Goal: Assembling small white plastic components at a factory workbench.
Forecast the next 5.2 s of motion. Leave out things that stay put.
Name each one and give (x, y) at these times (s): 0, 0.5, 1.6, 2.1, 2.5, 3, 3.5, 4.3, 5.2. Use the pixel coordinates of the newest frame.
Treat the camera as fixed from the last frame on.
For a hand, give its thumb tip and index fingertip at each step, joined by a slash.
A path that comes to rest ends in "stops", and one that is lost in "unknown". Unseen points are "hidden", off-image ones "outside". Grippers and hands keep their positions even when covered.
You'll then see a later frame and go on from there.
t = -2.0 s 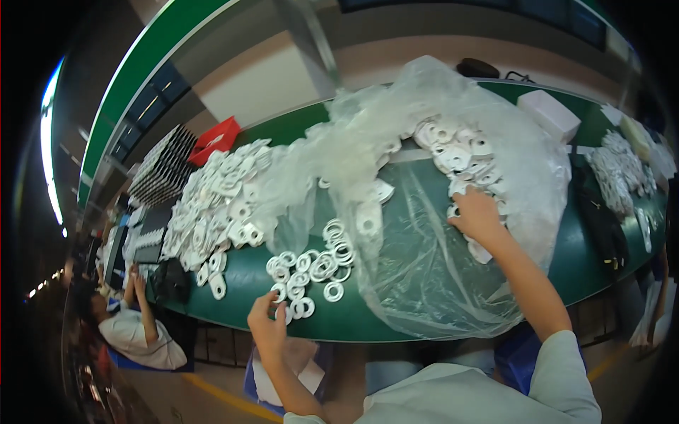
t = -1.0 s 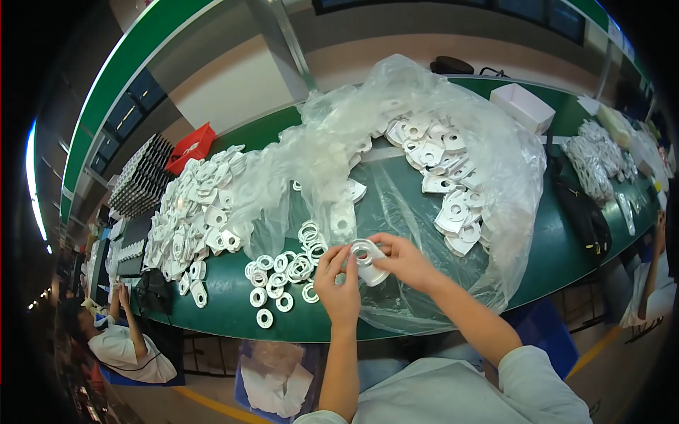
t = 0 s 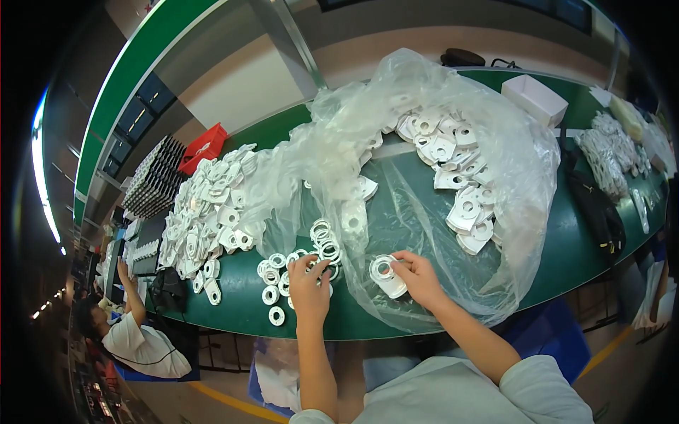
thin white plastic ring: hidden (306, 244) (307, 220) (366, 258) (378, 265) (378, 267) (383, 264) (387, 264) (390, 269)
left hand: (326, 273)/(324, 263) (296, 245)/(297, 244) (304, 222)/(305, 221) (365, 276)/(369, 265) (376, 285)/(384, 276) (377, 287)/(385, 278) (371, 293)/(391, 277) (373, 293)/(390, 274) (376, 272)/(375, 266)

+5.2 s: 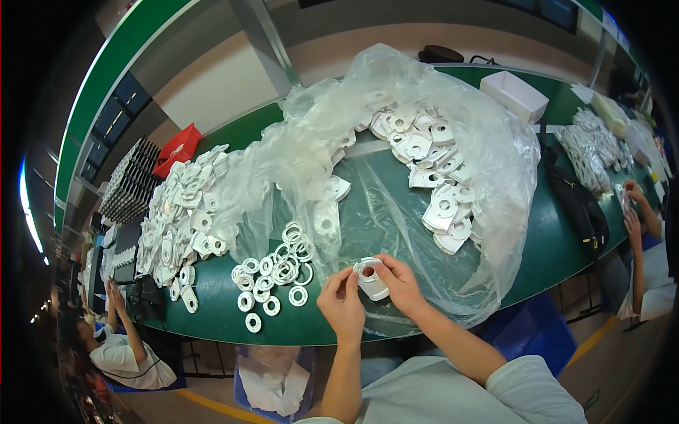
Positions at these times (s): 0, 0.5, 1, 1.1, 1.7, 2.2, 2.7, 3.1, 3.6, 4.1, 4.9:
white plastic plate with round hole: (371, 280) (372, 289) (374, 295) (372, 296) (378, 309) (370, 322) (372, 332) (364, 317) (367, 301) (299, 312) hidden
wide white plastic ring: (368, 271) (365, 279) (368, 289) (365, 292) (373, 307) (367, 309) (361, 310) (356, 312) (361, 296) (288, 303) hidden
thin white plastic ring: (367, 270) (364, 277) (367, 288) (364, 291) (372, 306) (366, 308) (360, 310) (355, 312) (360, 295) (287, 303) hidden
left hand: (353, 274)/(351, 268) (356, 275)/(357, 268) (358, 283)/(358, 275) (357, 285)/(358, 278) (359, 304)/(357, 296) (350, 324)/(349, 319) (364, 348)/(359, 349) (339, 309)/(334, 297) (362, 311)/(356, 293) (286, 311)/(285, 309) (266, 276)/(255, 264)
right hand: (376, 263)/(366, 265) (370, 271)/(361, 276) (374, 269)/(371, 282) (372, 270)/(371, 284) (369, 276)/(375, 291) (368, 327)/(363, 319) (378, 352)/(370, 350) (372, 314)/(360, 312) (371, 309)/(363, 295) (365, 313)/(357, 299) (420, 252)/(421, 242)

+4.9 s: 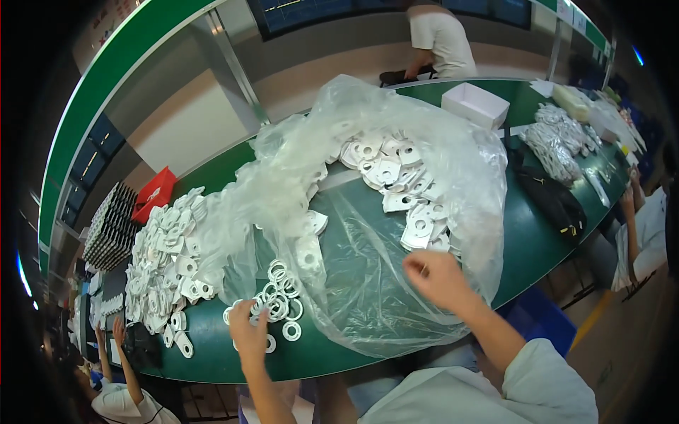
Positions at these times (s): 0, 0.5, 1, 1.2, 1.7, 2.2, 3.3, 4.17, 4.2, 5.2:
white plastic plate with round hole: (417, 231) (415, 231) (364, 277) (353, 296) (351, 314) (356, 334) (368, 325) stops
wide white plastic ring: hidden hidden (256, 325) (263, 331) (339, 310) (345, 329) (359, 319) stops
thin white plastic ring: hidden hidden hidden hidden hidden hidden (281, 302) (353, 318) (353, 318) (359, 316)
left hand: (261, 312)/(250, 302) (252, 317)/(243, 308) (259, 327)/(255, 318) (276, 328)/(274, 321) (333, 328)/(335, 319) (331, 352)/(342, 338) (280, 301)/(278, 295) (346, 311)/(348, 303) (347, 311)/(349, 303) (345, 327)/(342, 315)
right hand: (408, 272)/(408, 263) (424, 248)/(423, 239) (391, 285)/(383, 281) (381, 304)/(372, 301) (371, 316)/(355, 310) (376, 330)/(357, 328) (367, 316)/(364, 319) (368, 309)/(361, 320) (368, 309)/(360, 319) (369, 325)/(364, 319)

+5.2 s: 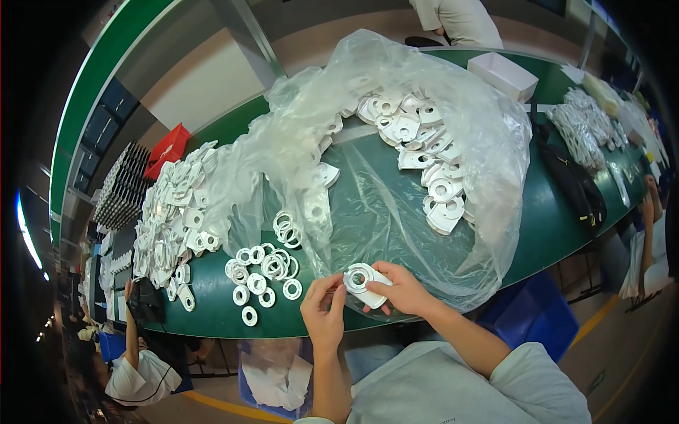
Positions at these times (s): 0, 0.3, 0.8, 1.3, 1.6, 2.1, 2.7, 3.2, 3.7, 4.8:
white plastic plate with round hole: (367, 285) (368, 288) (368, 290) (362, 291) (361, 298) (361, 308) (359, 298) (347, 302) (330, 304) hidden
wide white plastic ring: (359, 279) (359, 281) (360, 284) (358, 289) (356, 295) (354, 304) (352, 295) (339, 299) hidden hidden
thin white plastic ring: (358, 278) (358, 280) (359, 283) (357, 289) (355, 295) (353, 304) (351, 294) (338, 299) hidden hidden
left hand: (342, 288)/(340, 275) (344, 286)/(342, 277) (346, 290)/(345, 282) (349, 296)/(346, 282) (347, 303)/(346, 290) (349, 302)/(343, 293) (349, 311)/(345, 296) (341, 309)/(336, 299) (323, 313)/(312, 300) (293, 243)/(287, 231)
right hand: (368, 287)/(363, 281) (368, 292)/(363, 283) (365, 291)/(358, 286) (362, 291)/(359, 293) (359, 299)/(358, 299) (355, 298)/(359, 304) (364, 303)/(354, 295) (352, 313)/(343, 293) (346, 316)/(328, 287) (382, 263)/(374, 254)

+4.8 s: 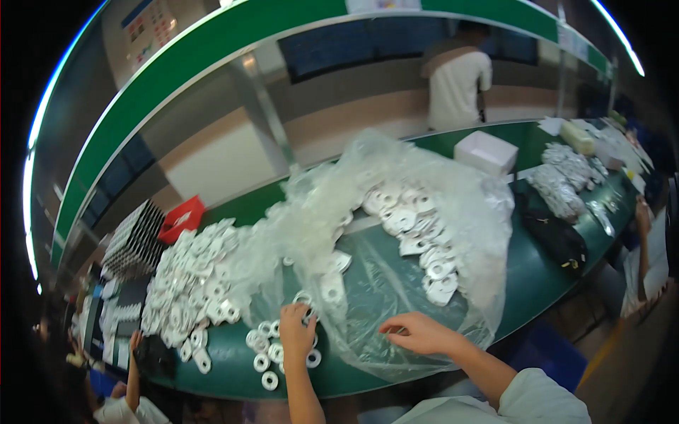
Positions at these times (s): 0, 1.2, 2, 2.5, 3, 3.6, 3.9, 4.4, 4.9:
white plastic plate with round hole: hidden (365, 276) (370, 282) (365, 283) (366, 280) (368, 289) (369, 287) (372, 288) (365, 289)
thin white plastic ring: hidden (303, 292) (349, 298) stops
wide white plastic ring: hidden hidden (277, 318) (277, 302) (362, 290) (365, 298) (363, 294) (364, 287) (357, 286)
thin white plastic ring: hidden hidden hidden hidden hidden hidden (300, 307) (304, 292) (333, 294)
left hand: (311, 319)/(306, 309) (292, 292)/(293, 287) (285, 312)/(284, 303) (280, 306)/(278, 302) (356, 290)/(351, 280) (305, 299)/(300, 293) (297, 309)/(291, 308) (294, 294)/(291, 292) (320, 289)/(322, 285)
right hand: (391, 333)/(384, 327) (367, 271)/(361, 268) (370, 280)/(373, 278) (365, 280)/(368, 266) (367, 279)/(373, 267) (364, 289)/(367, 274) (365, 288)/(370, 277) (368, 286)/(370, 279) (362, 288)/(358, 281)

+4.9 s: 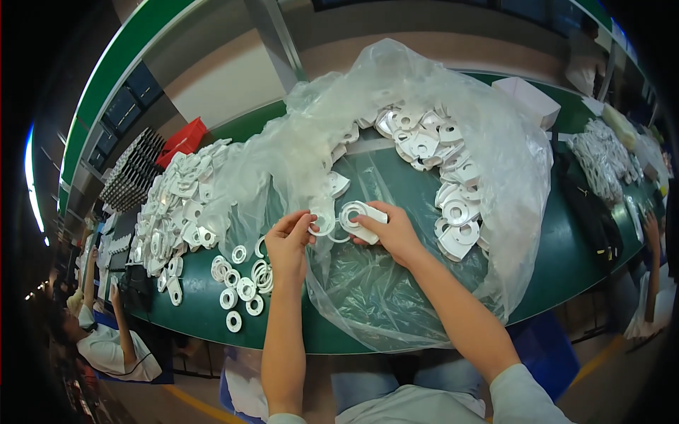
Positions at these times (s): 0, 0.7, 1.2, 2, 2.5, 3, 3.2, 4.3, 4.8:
white plastic plate with round hole: (363, 222) (357, 222) (354, 225) (358, 226) (359, 225) (353, 227) stops
wide white plastic ring: (353, 216) (348, 216) (345, 219) (349, 219) (349, 219) (345, 221) stops
thin white plastic ring: (321, 223) (339, 219) (344, 219) (347, 219) (348, 219) (344, 221) stops
left hand: (305, 214)/(310, 210) (324, 220)/(324, 214) (331, 221)/(330, 218) (335, 224)/(333, 216) (335, 225)/(335, 213) (328, 222)/(329, 213) (329, 223)/(329, 213) (327, 221)/(327, 215) (325, 223)/(324, 217)
right hand: (359, 219)/(356, 211) (363, 229)/(351, 208) (355, 230)/(348, 212) (357, 227)/(351, 215) (357, 225)/(352, 214) (364, 213)/(348, 213) (353, 224)/(346, 218) stops

